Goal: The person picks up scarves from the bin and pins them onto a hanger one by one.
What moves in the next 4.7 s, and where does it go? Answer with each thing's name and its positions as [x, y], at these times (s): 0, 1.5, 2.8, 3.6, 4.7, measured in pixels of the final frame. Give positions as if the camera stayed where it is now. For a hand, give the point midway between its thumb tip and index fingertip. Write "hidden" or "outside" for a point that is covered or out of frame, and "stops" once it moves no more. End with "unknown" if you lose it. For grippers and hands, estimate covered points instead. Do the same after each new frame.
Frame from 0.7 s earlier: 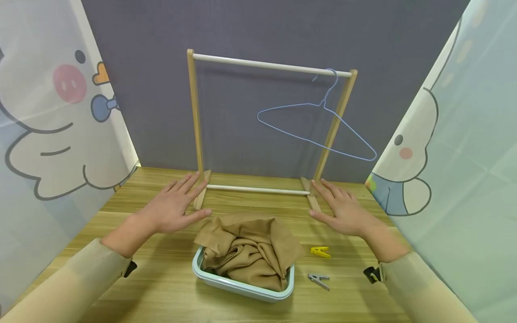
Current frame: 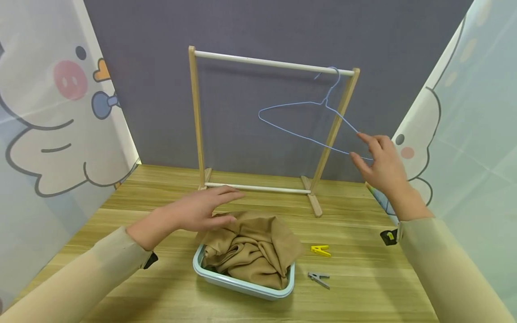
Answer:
light blue wire hanger: [322, 116] [324, 113] [297, 148] [275, 167] [265, 174]
tan scarf: [250, 251] [249, 248] [247, 239] [257, 219] [256, 228]
left hand: [238, 212] [250, 223] [259, 204] [269, 168] [263, 182]
right hand: [359, 144] [364, 125] [339, 161] [315, 181] [310, 189]

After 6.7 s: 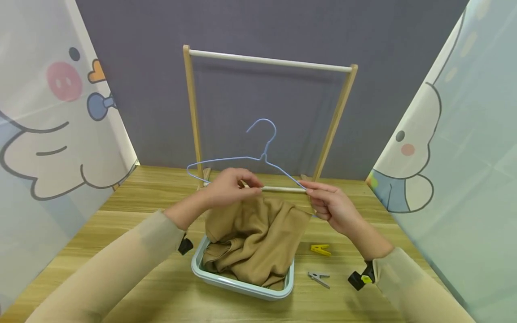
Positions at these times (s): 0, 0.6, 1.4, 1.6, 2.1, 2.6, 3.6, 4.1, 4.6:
light blue wire hanger: [259, 172] [261, 172] [261, 173] [261, 173] [263, 173] [266, 169] [264, 172] [269, 167] [267, 172]
left hand: [260, 192] [223, 219] [230, 170] [233, 175] [216, 188] [223, 215] [213, 175] [206, 198] [225, 183]
right hand: [304, 188] [307, 188] [306, 190] [307, 191] [310, 190] [312, 186] [311, 190] [317, 186] [313, 192]

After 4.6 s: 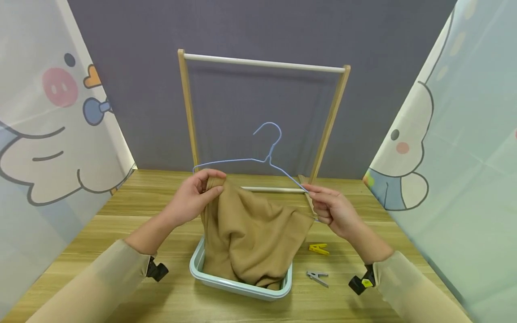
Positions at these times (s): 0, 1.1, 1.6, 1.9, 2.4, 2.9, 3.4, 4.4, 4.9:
light blue wire hanger: [263, 173] [268, 168] [262, 165] [259, 166] stops
left hand: [221, 184] [199, 186] [269, 208] [277, 210] [275, 196] [275, 177] [283, 197] [296, 188] [288, 210]
right hand: [308, 192] [317, 185] [311, 182] [309, 182] [306, 183] [305, 184] [305, 182] [304, 183] [307, 180]

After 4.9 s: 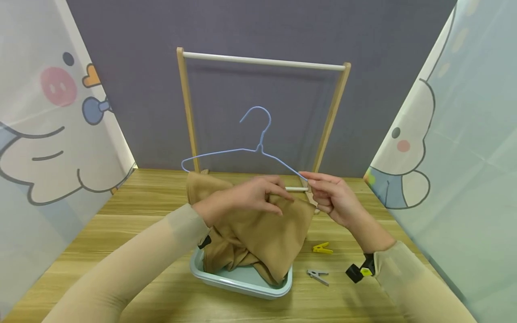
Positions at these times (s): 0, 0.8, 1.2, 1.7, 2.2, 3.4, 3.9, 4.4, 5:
left hand: [288, 209] [294, 185] [298, 208] [299, 193] [275, 202] [200, 204] [205, 196] [209, 170] [195, 178]

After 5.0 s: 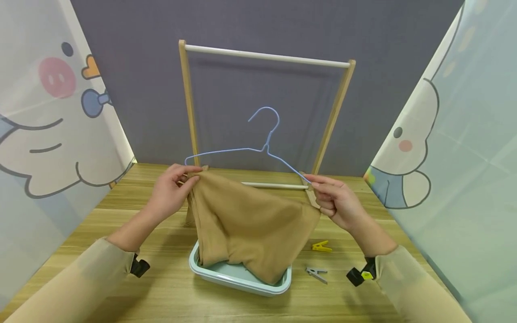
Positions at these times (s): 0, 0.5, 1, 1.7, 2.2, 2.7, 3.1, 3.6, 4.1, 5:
left hand: [195, 174] [193, 172] [276, 201] [297, 190] [305, 201] [301, 200] [225, 184] [191, 189] [192, 168] [189, 171]
right hand: [311, 182] [315, 181] [313, 176] [310, 172] [312, 170] [313, 168] [319, 172] [319, 172] [315, 177] [320, 171]

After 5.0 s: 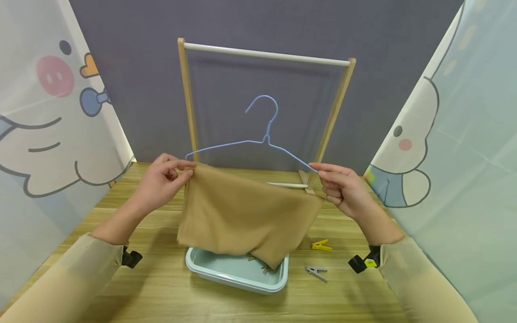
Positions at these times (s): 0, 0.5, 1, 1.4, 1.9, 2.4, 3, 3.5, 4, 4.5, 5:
yellow clothespin: [322, 245] [322, 245] [322, 245] [322, 245] [322, 245] [322, 245] [322, 245] [319, 245] [326, 225] [315, 205] [280, 201]
left hand: [188, 170] [190, 175] [194, 159] [215, 157] [212, 159] [207, 157] [203, 161] [206, 161] stops
right hand: [319, 171] [325, 168] [323, 170] [321, 169] [316, 165] [333, 172] [327, 244] [327, 251] [333, 229] [322, 203] [287, 200]

